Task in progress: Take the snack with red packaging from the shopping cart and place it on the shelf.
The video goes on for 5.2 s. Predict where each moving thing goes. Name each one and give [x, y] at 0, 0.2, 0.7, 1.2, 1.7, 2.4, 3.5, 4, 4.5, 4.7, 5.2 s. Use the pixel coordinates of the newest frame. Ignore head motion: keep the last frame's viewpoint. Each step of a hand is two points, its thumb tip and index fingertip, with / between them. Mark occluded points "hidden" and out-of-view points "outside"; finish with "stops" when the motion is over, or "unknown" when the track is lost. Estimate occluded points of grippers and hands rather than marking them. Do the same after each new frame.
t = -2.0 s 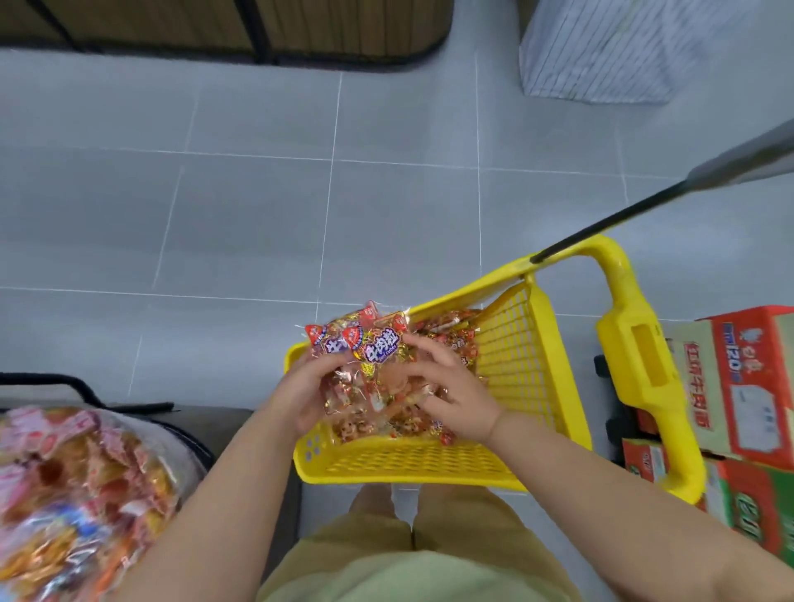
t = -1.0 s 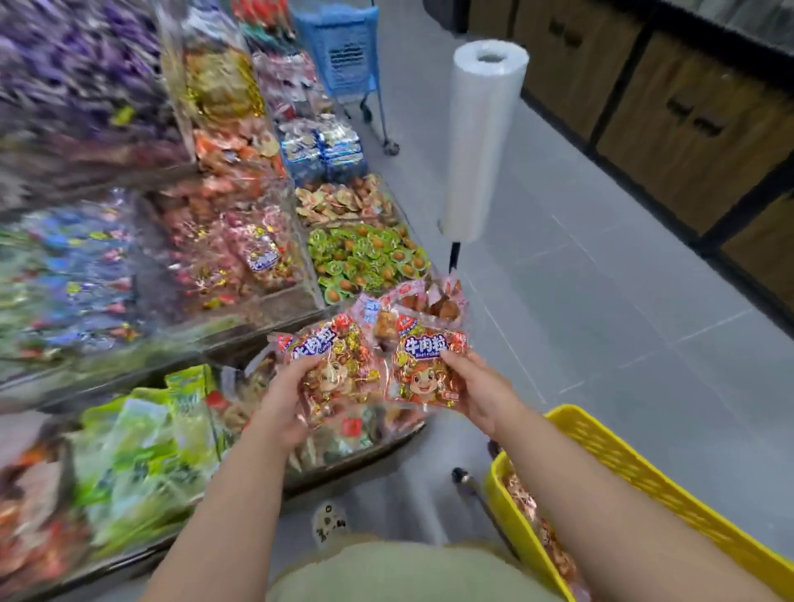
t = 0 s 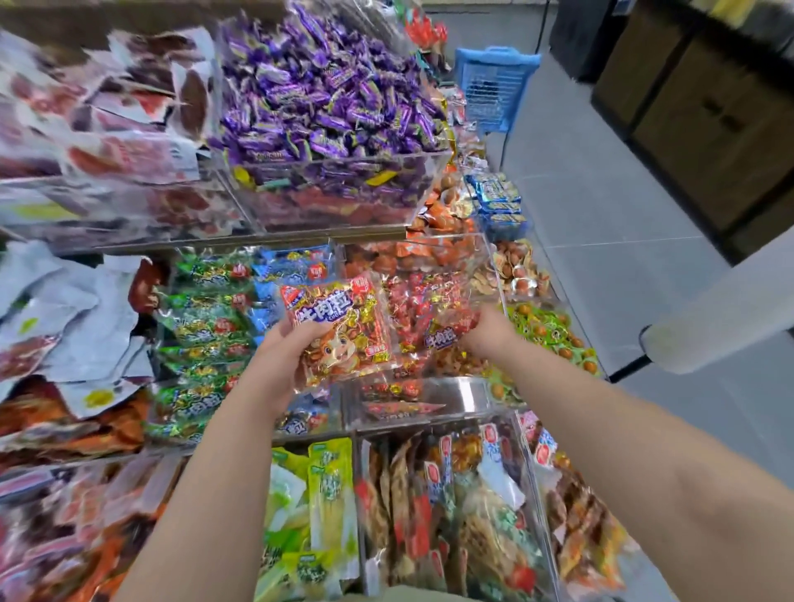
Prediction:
red snack packet: [449, 335] [443, 337] [440, 345] [437, 346] [441, 357] [441, 357] hidden hidden hidden hidden hidden
red snack packet: [337, 329] [337, 324] [341, 334] [340, 336] [363, 337] [455, 309] [440, 339] [466, 363] hidden hidden hidden
red snack packet: hidden hidden hidden hidden hidden [361, 345] [373, 351] [417, 339] [439, 364] [443, 370] [442, 372]
left hand: [328, 324]/[327, 328] [329, 321]/[327, 314] [336, 331]/[329, 324] [335, 332]/[331, 330] [366, 339]/[347, 324] [362, 321]/[351, 315] [364, 333]/[342, 325] [416, 324]/[417, 310] [361, 344]/[316, 293] [352, 345]/[315, 294] [352, 341]/[317, 293]
right hand: [461, 339]/[464, 322] [456, 327]/[463, 305] [462, 349]/[438, 310] [462, 349]/[434, 300] [439, 343]/[424, 289] [468, 320]/[471, 285] [454, 359]/[429, 310] [417, 344]/[410, 302] [464, 367]/[460, 360] [464, 374]/[455, 338] [458, 362]/[429, 308]

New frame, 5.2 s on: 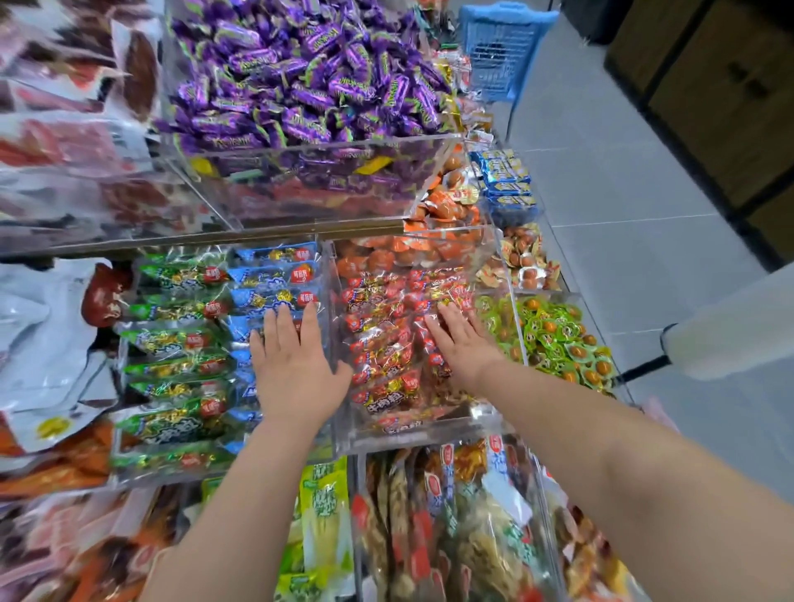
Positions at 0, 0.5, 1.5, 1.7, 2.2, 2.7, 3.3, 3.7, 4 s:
left hand: [343, 352]/[303, 298] [350, 351]/[305, 300] outside outside outside outside outside outside outside
right hand: [461, 367]/[430, 309] [450, 369]/[443, 336] outside outside outside outside outside outside outside

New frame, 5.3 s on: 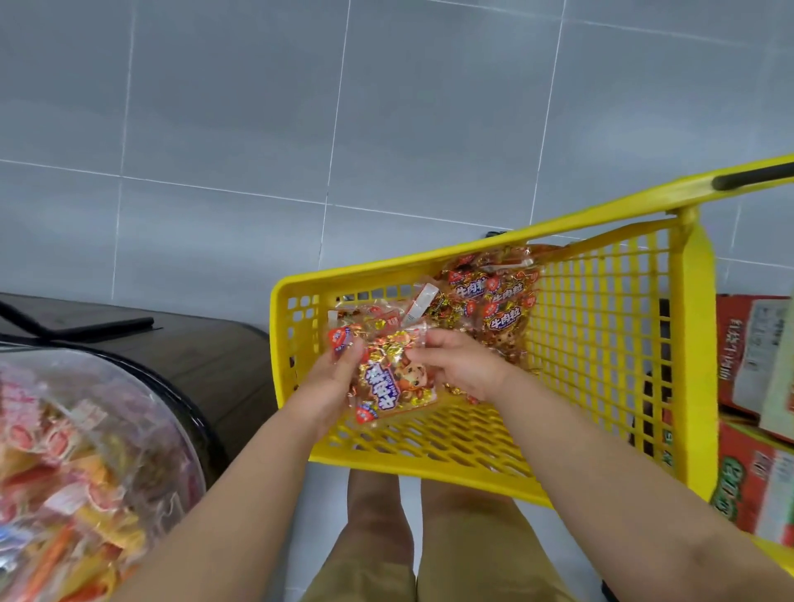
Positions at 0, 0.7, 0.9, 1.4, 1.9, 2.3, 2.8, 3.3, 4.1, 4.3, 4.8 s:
red snack packet: [360, 354] [337, 370] [321, 387] hidden hidden hidden hidden hidden hidden hidden hidden
red snack packet: [395, 372] [356, 401] [342, 413] [130, 553] outside outside outside outside outside outside outside
red snack packet: [434, 310] [417, 330] [421, 333] [180, 461] outside outside outside outside outside outside outside
left hand: [373, 339]/[369, 339] [358, 372]/[343, 357] [341, 383]/[330, 371] [92, 536]/[138, 492] outside outside outside unknown
right hand: [401, 357]/[397, 350] [427, 342]/[440, 302] [427, 350]/[445, 313] [260, 430]/[217, 370] outside outside outside outside outside outside outside

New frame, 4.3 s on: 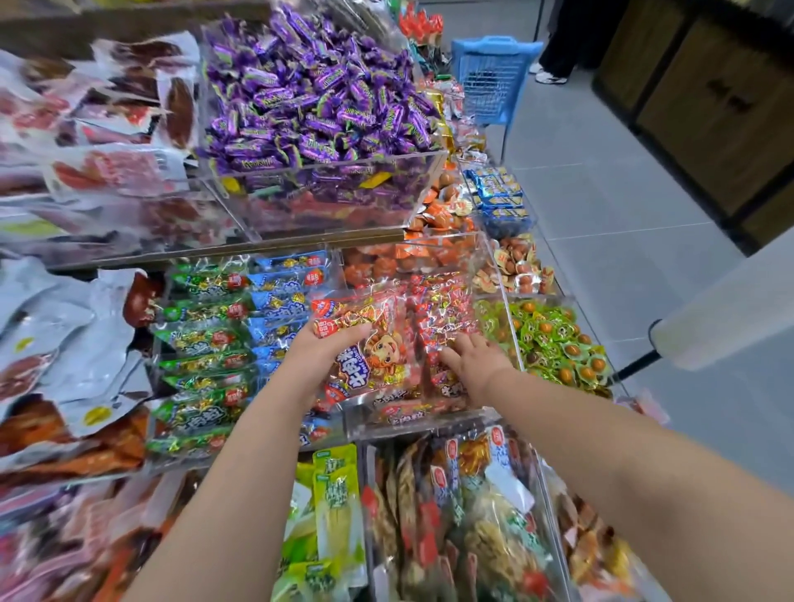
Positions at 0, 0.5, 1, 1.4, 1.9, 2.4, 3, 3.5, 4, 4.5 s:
red snack packet: hidden hidden hidden hidden [396, 361] [395, 345] [390, 345] stops
red snack packet: [366, 354] [365, 356] [374, 353] [422, 358] [441, 348] [476, 353] [452, 370] stops
red snack packet: [447, 379] [450, 403] [464, 404] stops
left hand: [374, 330]/[358, 317] [366, 332]/[354, 320] [378, 331]/[364, 314] [420, 313]/[401, 315] [419, 346]/[402, 331] [400, 317]/[389, 312] [392, 325]/[385, 321] [394, 328]/[385, 327] stops
right hand: [475, 393]/[446, 352] [439, 398]/[435, 395] [425, 376]/[419, 376] [421, 335]/[436, 304] [453, 352]/[482, 291] [485, 363]/[490, 339] [476, 394]/[451, 367] [476, 401]/[461, 381] [476, 379]/[463, 380] [455, 411]/[471, 394]

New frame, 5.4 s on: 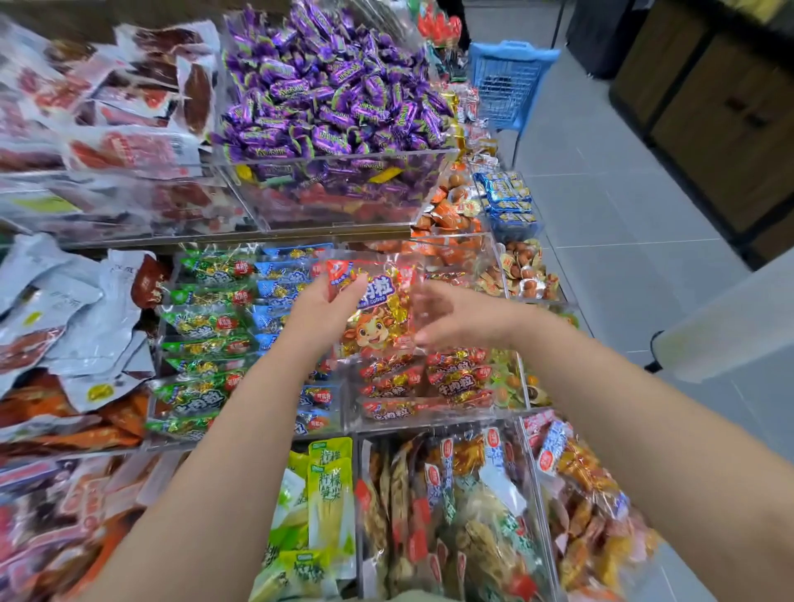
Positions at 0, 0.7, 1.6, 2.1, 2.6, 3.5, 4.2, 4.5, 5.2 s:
red snack packet: [375, 307] [380, 266] stops
left hand: [363, 270]/[362, 281] [357, 314]/[310, 252] [348, 304]/[311, 263] [451, 431]/[459, 433] outside outside outside outside outside
right hand: [409, 341]/[402, 285] [394, 271]/[397, 251] [428, 295]/[422, 293] [518, 441]/[511, 442] outside outside outside outside outside

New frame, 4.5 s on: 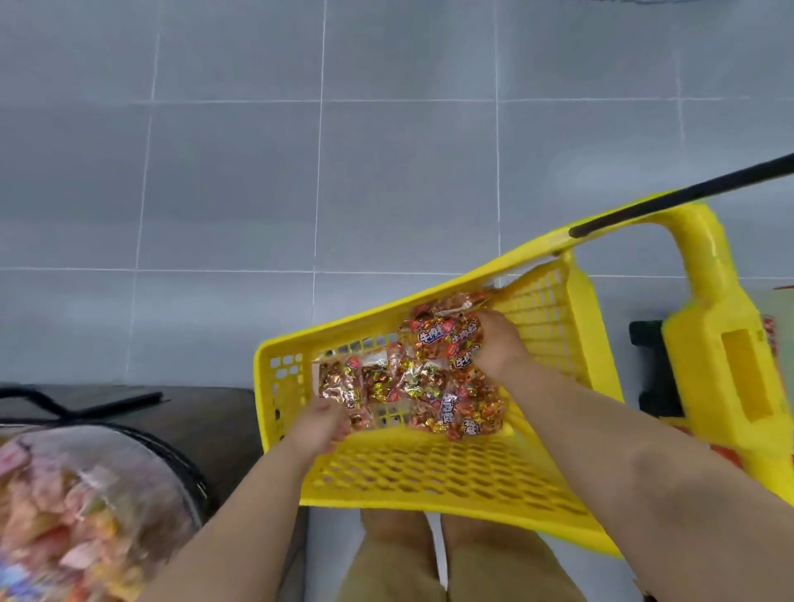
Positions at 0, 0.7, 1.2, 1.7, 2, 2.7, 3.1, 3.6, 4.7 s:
pair of red snack packets: [462, 348] [464, 366] [414, 408] [391, 391] [397, 386] [305, 425] outside outside outside
red snack packet: [457, 303] [457, 303] [457, 303] [484, 295] [475, 306] [386, 440] outside outside hidden
left hand: [342, 406]/[345, 414] [356, 404]/[364, 409] [425, 408]/[413, 366] [394, 385]/[365, 361] [395, 373]/[361, 354] [308, 412]/[298, 397] [117, 598]/[109, 585] outside unknown
right hand: [473, 353]/[473, 315] [478, 371]/[466, 347] [423, 398]/[432, 395] [482, 288]/[491, 301] [487, 309]/[484, 311] [403, 361]/[434, 386] [252, 490]/[297, 480] outside outside

